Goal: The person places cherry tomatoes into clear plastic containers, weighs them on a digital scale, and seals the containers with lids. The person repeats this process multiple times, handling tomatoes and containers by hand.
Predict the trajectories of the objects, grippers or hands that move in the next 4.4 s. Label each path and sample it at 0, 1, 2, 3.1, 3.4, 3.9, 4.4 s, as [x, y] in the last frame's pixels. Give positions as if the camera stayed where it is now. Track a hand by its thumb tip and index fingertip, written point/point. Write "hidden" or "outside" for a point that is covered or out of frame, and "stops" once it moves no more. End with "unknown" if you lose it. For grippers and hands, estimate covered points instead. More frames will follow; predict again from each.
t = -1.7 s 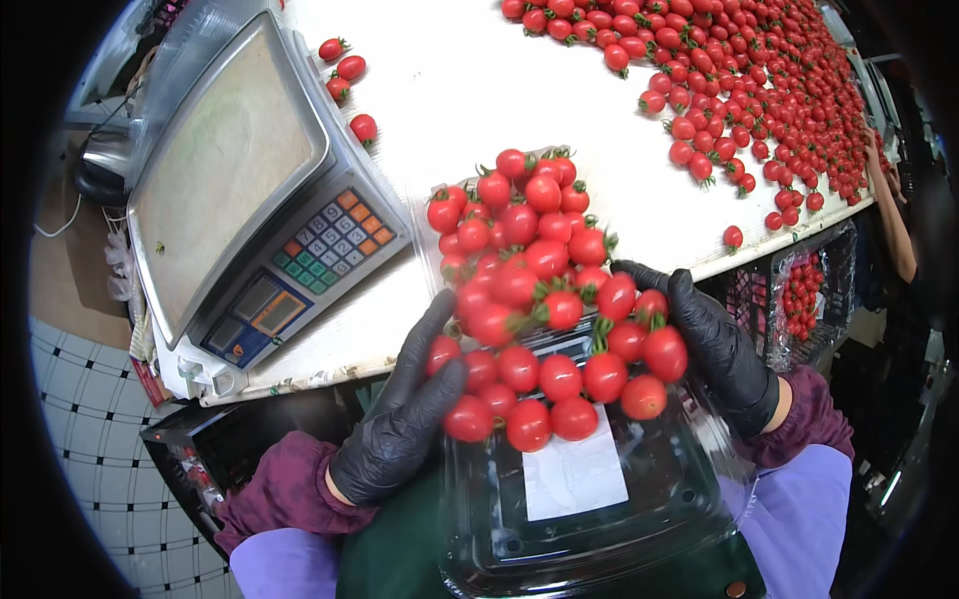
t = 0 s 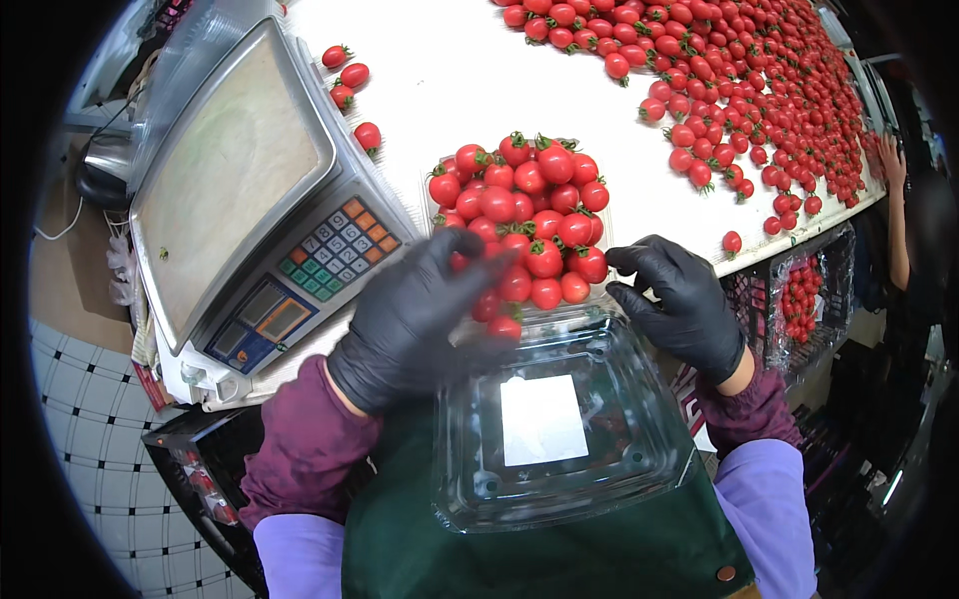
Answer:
clear plastic clamshell container of cherry tomatoes: [527, 285] [525, 267] [522, 264] [522, 264] [522, 264] [532, 264] [532, 262]
red cherry tomato: [731, 243] [731, 243] [719, 211] [623, 153] [577, 160] hidden hidden
left hand: [492, 339]/[515, 256] [467, 186]/[468, 154] [484, 265]/[500, 205] [459, 221]/[469, 177] [452, 253]/[454, 204] [470, 304]/[445, 261] [483, 296]/[496, 238]
right hand: [614, 294]/[614, 259] [573, 175]/[579, 143] [733, 217]/[722, 194] [623, 153]/[621, 133] [580, 200]/[578, 173] [579, 127]/[567, 127] [566, 134]/[563, 126]

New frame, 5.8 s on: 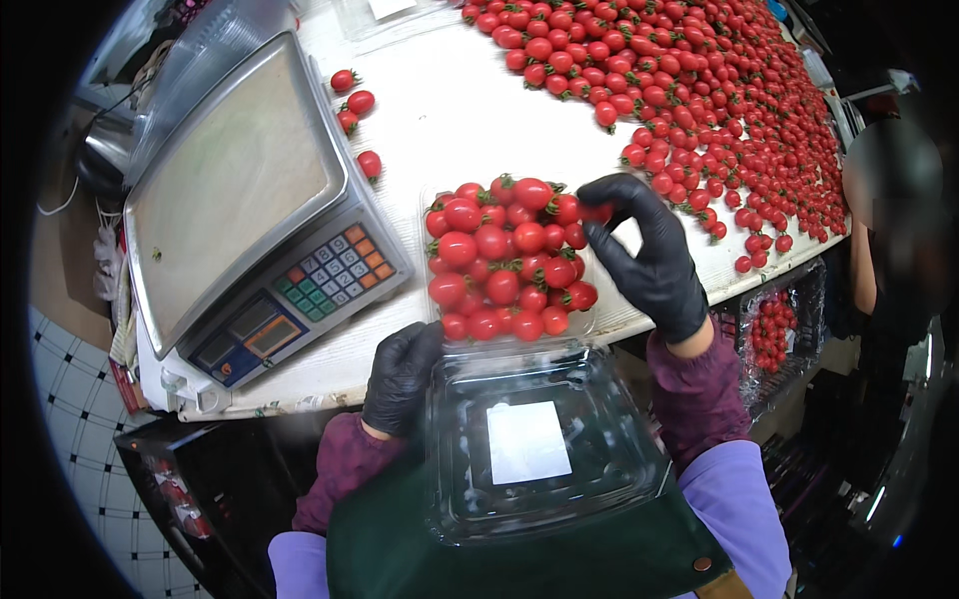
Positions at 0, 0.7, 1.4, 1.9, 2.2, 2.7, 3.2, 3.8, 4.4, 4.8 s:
clear plastic clamshell container of cherry tomatoes: [509, 299] [467, 235] [212, 192] stops
handful of cherry tomatoes: [355, 115] [355, 115] [364, 116] [356, 96] [411, 111] [517, 151] hidden hidden hidden hidden
red cherry tomato: hidden hidden hidden hidden hidden hidden hidden [449, 126] [486, 304] [486, 307]
left hand: [434, 331]/[445, 346] [304, 304]/[341, 247] [404, 363]/[399, 344] [414, 362]/[407, 341] [421, 361]/[412, 339] [430, 349]/[422, 328] [234, 321]/[198, 302] [210, 288]/[176, 252] [480, 326]/[466, 305] [469, 332]/[467, 294]
right hand: [585, 233]/[584, 198] [581, 90]/[574, 88] [382, 196]/[351, 119] [359, 140]/[354, 105] [353, 106]/[344, 87] [520, 158]/[503, 137] [540, 109]/[521, 82] [454, 121]/[440, 112] [481, 306]/[469, 304] [476, 311]/[468, 316]

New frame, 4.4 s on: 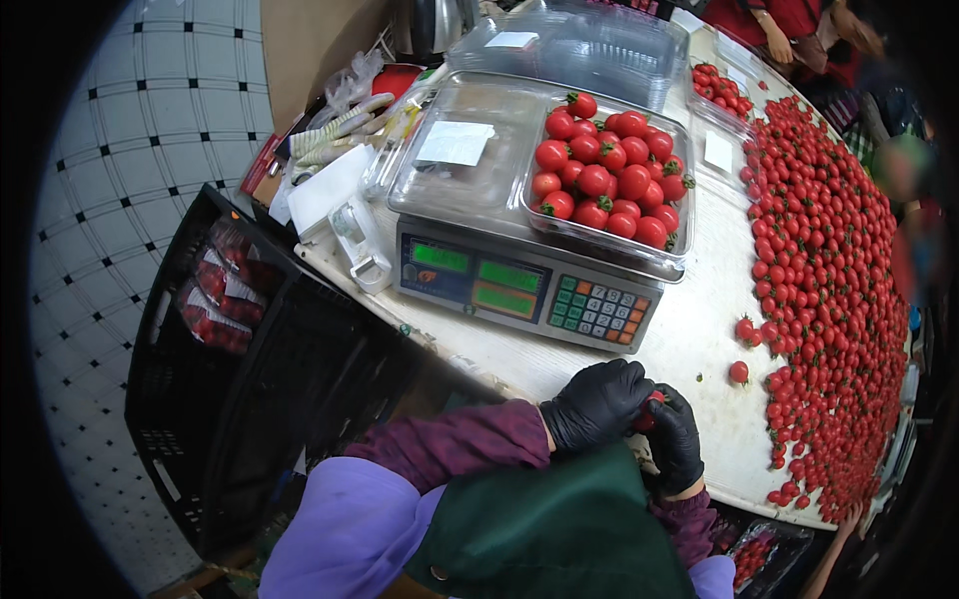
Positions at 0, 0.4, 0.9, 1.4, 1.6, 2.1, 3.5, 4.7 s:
clear plastic clamshell container of cherry tomatoes: [572, 168] [572, 168] [572, 168] [572, 168] [572, 168] [572, 168] [699, 388] [685, 383]
red cherry tomato: hidden hidden hidden [609, 396] [613, 396] [643, 415] hidden hidden
red cherry tomato: hidden hidden hidden [744, 299] [687, 197] hidden hidden hidden
left hand: [633, 413]/[639, 394] [621, 412]/[646, 388] [623, 417]/[643, 396] [616, 412]/[630, 383] [617, 402]/[633, 378] [638, 406]/[639, 378] [697, 316]/[706, 288] [630, 414]/[628, 380]
right hand: [651, 402]/[640, 395] [643, 402]/[628, 401] [635, 404]/[622, 402] [739, 301]/[749, 296] [681, 221]/[697, 185] [622, 424]/[632, 398] [653, 455]/[665, 448] [701, 433]/[710, 420]

